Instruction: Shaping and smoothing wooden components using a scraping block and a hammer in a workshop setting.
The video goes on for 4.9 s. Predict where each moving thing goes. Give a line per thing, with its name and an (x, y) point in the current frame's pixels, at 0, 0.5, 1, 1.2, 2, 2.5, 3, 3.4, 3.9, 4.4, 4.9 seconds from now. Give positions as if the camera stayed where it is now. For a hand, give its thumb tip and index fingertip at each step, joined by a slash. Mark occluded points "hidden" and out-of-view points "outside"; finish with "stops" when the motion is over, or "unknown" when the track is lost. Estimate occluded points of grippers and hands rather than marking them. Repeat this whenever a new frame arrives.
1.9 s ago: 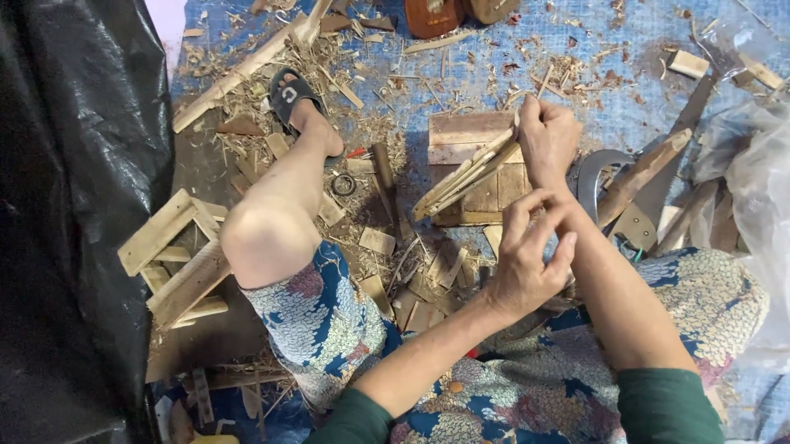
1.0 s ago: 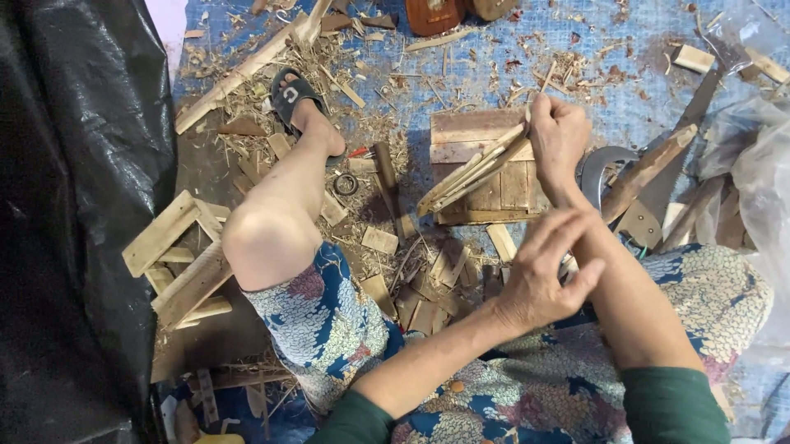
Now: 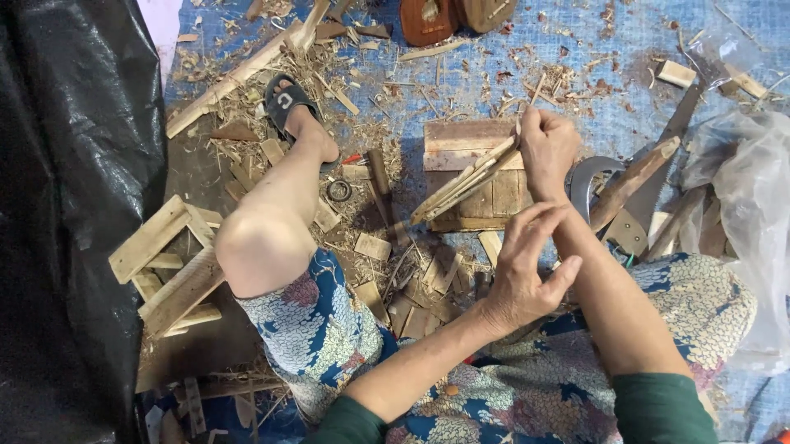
round wooden board: (467, 180) (469, 176) (475, 180) (476, 181) (469, 189) (475, 177) (472, 172) (477, 178) (478, 187) stops
left hand: (579, 255)/(570, 208) (583, 274)/(595, 256) (472, 200)/(475, 153) (470, 201)/(477, 165) (469, 201)/(477, 167) (471, 200)/(474, 164) (462, 194)/(461, 165) (474, 207)/(470, 161) (477, 205)/(475, 165) (476, 209)/(479, 170) (474, 208)/(482, 171)
right hand: (534, 112)/(517, 132) (536, 110)/(519, 131) (523, 113)/(508, 134) (523, 109)/(515, 123) (496, 130)/(503, 146) (544, 113)/(552, 125) (539, 114)/(540, 124) (528, 113)/(526, 123) (520, 118)/(515, 127) (516, 120)/(518, 133) (534, 117)/(537, 131)

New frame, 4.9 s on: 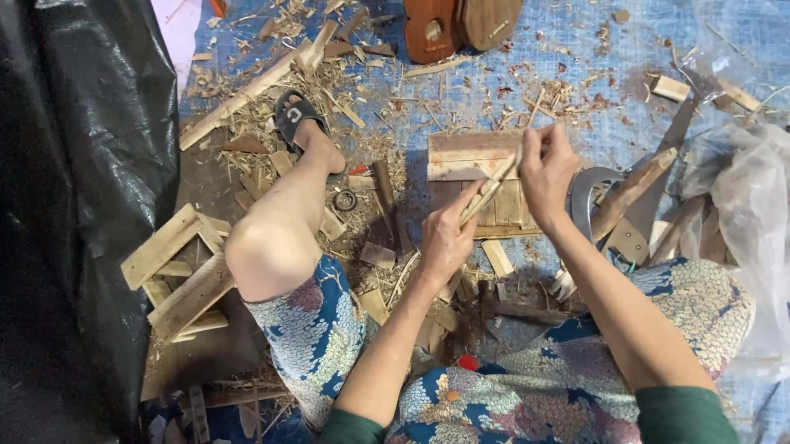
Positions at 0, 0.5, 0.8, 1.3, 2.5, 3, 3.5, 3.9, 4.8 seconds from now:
round wooden board: (483, 195) (490, 202) (495, 207) (495, 212) (468, 186) (469, 184) (476, 182) (482, 178) (486, 186)
small folded sandpaper piece: (520, 153) (530, 152) (537, 165) (520, 188) (561, 150) (549, 156) (539, 160) (545, 145) (542, 150)
left hand: (474, 218)/(481, 182) (479, 221)/(492, 186) (481, 221)/(499, 189) (481, 221)/(501, 192) (452, 209)/(446, 169) (454, 204)/(450, 171) (461, 204)/(456, 177) (471, 207)/(479, 189) (471, 211)/(475, 186)
right hand: (531, 130)/(534, 143) (526, 138)/(536, 149) (530, 150)/(542, 156) (518, 170)/(532, 175) (551, 143)/(560, 137) (547, 139)/(552, 141) (534, 147)/(540, 149) (547, 131)/(550, 139) (543, 132)/(547, 141)

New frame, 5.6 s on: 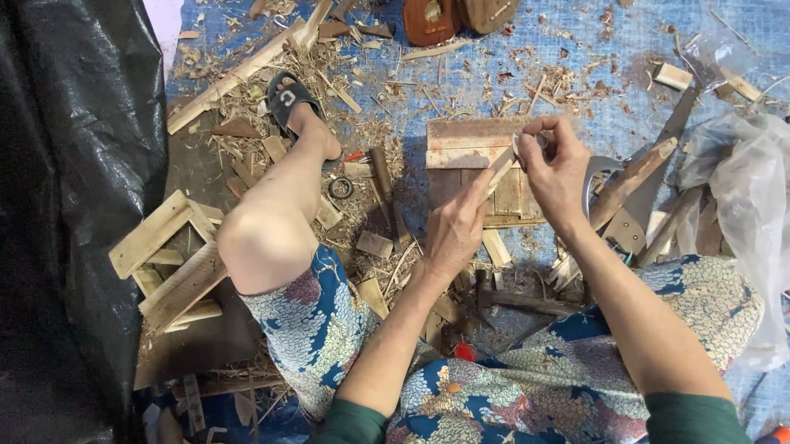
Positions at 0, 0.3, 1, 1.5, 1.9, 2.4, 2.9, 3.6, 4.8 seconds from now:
round wooden board: (490, 180) (490, 183) (493, 181) (495, 180) (493, 178) (491, 179) (493, 179) (494, 179) (466, 168)
left hand: (482, 201)/(491, 168) (486, 197)/(500, 162) (484, 204)/(498, 169) (485, 203)/(501, 166) (486, 201)/(501, 168) (481, 199)/(495, 167) (484, 201)/(499, 170) (483, 204)/(498, 170) (455, 191)/(449, 159)

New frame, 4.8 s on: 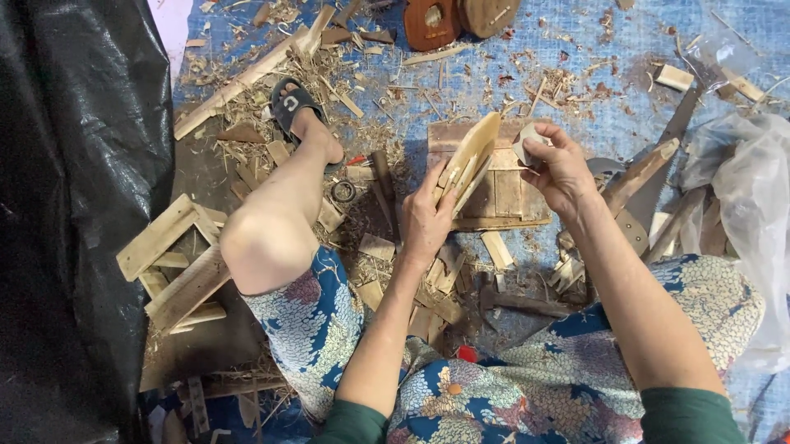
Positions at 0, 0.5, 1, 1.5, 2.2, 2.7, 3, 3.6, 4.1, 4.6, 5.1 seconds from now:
round wooden board: (467, 168) (475, 165) (468, 161) (473, 164) (470, 162) (463, 161) (465, 161) (459, 147) (445, 135) (442, 138) (475, 144)
claw hammer with wooden handle: (523, 303) (523, 303) (523, 303) (523, 303) (523, 303) (523, 303) (523, 303) (556, 292) (558, 283) (567, 213) (578, 202)
left hand: (456, 191)/(449, 159) (474, 200)/(490, 181) (489, 219)/(477, 180) (477, 229)/(475, 194) (462, 197)/(453, 171) (489, 216)/(481, 178) (480, 220)/(490, 189) (496, 197)/(498, 166) (483, 171)/(488, 150) (433, 132)/(393, 117) (457, 144)/(440, 111)
right hand: (528, 139)/(535, 126) (543, 117)/(523, 130) (514, 150)/(521, 145) (545, 154)/(540, 144) (596, 234)/(597, 232) (533, 252)/(536, 251) (534, 275)/(537, 273) (525, 314)/(524, 295) (516, 300)/(525, 288) (571, 206)/(563, 224) (562, 200)/(569, 218)

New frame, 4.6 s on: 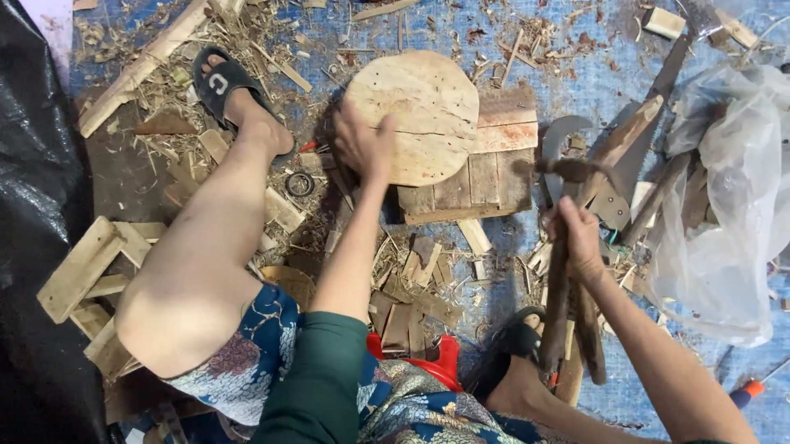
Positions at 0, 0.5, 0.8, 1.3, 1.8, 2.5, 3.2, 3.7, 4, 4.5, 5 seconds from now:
round wooden board: (411, 118) (451, 128) (448, 130) (448, 131) (449, 133) (445, 128) (446, 127) (437, 120) stops
claw hammer with wooden handle: (563, 241) (577, 225) (568, 206) (568, 181) (565, 183) (544, 287) (520, 310) (521, 309) (520, 308) (531, 305) (564, 224)
left hand: (399, 112)/(348, 94) (430, 126)/(405, 89) (488, 133)/(486, 102) (487, 137)/(487, 101) (490, 138)/(487, 103) (505, 183)/(506, 135) (490, 184)/(500, 143) (478, 168)/(488, 134) (474, 169)/(490, 140) (459, 172)/(488, 136) (474, 145)/(480, 117)
right hand: (562, 198)/(552, 217) (553, 190)/(559, 208) (546, 178)/(560, 152) (548, 161)/(567, 142) (541, 160)/(547, 159) (514, 269)/(526, 260) (488, 298)/(499, 284) (492, 300)/(502, 289) (490, 300)/(500, 287) (498, 290)/(512, 282) (534, 184)/(544, 198)

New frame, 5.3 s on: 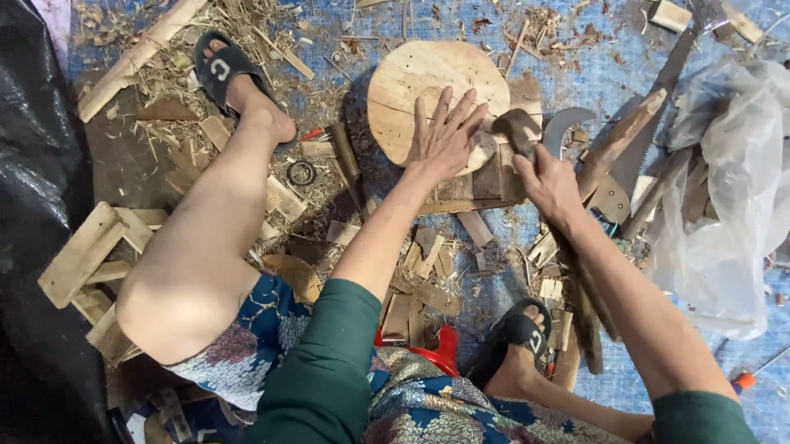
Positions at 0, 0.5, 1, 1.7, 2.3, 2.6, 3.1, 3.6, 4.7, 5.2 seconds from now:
round wooden board: (438, 107) (436, 108) (437, 108) (440, 110) (451, 105) (458, 111) (497, 124) (496, 149) (454, 158) (457, 152)
small folded sandpaper piece: hidden hidden hidden hidden hidden hidden (590, 174) (564, 197) (611, 206) (581, 195)
claw hammer with wooden handle: (549, 197) (554, 197) (546, 197) (563, 282) (529, 292) (516, 286) (519, 299) stops
left hand: (475, 135)/(484, 107) (473, 134)/(481, 105) (474, 135)/(481, 106) (436, 108)/(426, 77) (402, 104)/(389, 80) (381, 118)/(369, 91) (381, 149)/(365, 106) (423, 177)/(364, 151) (427, 178)/(417, 155) (434, 179)/(428, 154)
right hand: (510, 158)/(524, 168) (538, 158)/(544, 175) (510, 149)/(522, 165) (505, 280)/(518, 280) (480, 281)/(502, 269) (495, 272)/(512, 255) (586, 176)/(582, 162) (567, 196)/(573, 181) (658, 142)/(606, 147) (640, 139)/(577, 133)

